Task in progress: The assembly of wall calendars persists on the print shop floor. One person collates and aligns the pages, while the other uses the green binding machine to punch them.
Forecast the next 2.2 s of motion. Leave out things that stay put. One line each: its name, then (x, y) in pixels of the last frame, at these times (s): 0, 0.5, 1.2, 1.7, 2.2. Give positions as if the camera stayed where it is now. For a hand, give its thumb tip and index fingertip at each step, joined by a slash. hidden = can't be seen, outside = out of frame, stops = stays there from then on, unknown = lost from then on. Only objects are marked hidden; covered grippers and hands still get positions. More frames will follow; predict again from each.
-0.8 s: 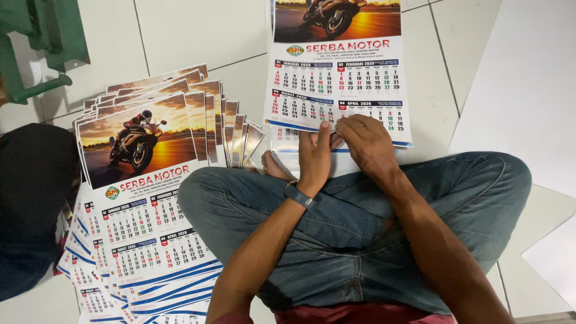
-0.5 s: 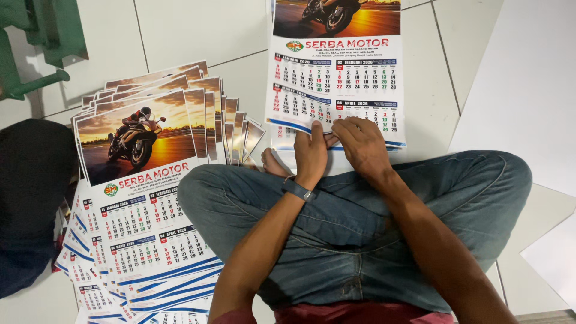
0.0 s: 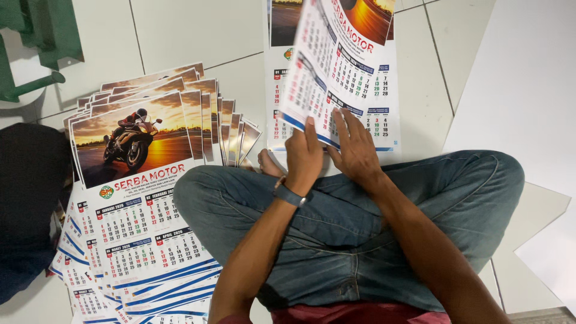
motorcycle wall calendar set: (345, 52) (175, 53) (143, 201) stops
motorcycle wall calendar sheet: (382, 81) (382, 81) (382, 81) (327, 75) (337, 65)
left hand: (308, 118)/(313, 116) (119, 153)/(110, 139) (127, 285)/(125, 281) (122, 232)/(82, 234) (369, 118)/(329, 99)
right hand: (329, 145)/(333, 111) (318, 155)/(318, 125) (321, 156)/(321, 136) (361, 113)/(354, 118) (366, 112)/(359, 109)

